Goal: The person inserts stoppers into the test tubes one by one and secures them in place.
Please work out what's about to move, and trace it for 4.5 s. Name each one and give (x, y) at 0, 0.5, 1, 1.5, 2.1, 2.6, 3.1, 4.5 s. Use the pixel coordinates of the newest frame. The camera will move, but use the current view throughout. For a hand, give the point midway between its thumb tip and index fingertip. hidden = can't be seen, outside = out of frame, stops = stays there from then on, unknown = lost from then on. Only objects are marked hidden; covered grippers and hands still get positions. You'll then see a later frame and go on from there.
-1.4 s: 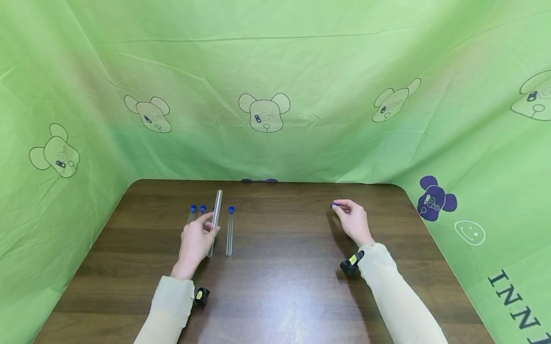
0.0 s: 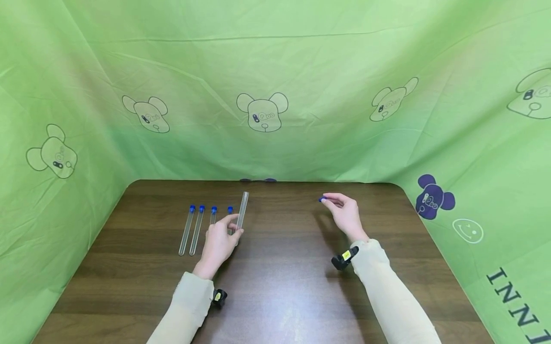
clear glass test tube: (241, 219) (252, 222) (260, 225) (267, 228) (274, 231) (278, 233) stops
small blue stopper: (322, 200) (316, 199) (311, 197) (304, 197) (292, 198) (288, 202) (286, 204) (283, 203)
left hand: (256, 222) (267, 225) (274, 228) (281, 231) (287, 235) (294, 238) stops
right hand: (337, 198) (332, 196) (328, 194) (321, 193) (308, 194) (302, 196) (301, 198) (294, 207)

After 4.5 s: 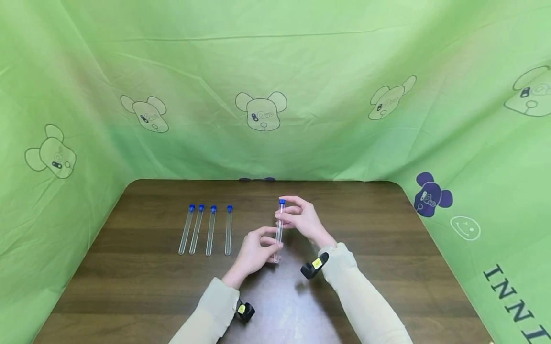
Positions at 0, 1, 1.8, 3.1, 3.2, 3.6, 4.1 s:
clear glass test tube: (279, 232) (277, 233) (269, 227) (190, 215) (186, 216) (177, 220) (172, 227)
small blue stopper: (282, 202) (280, 204) (273, 197) (191, 188) (188, 189) (180, 193) (177, 203)
left hand: (295, 237) (294, 238) (285, 232) (205, 217) (202, 218) (192, 222) (185, 230)
right hand: (293, 206) (291, 207) (296, 203) (311, 197) (312, 197) stops

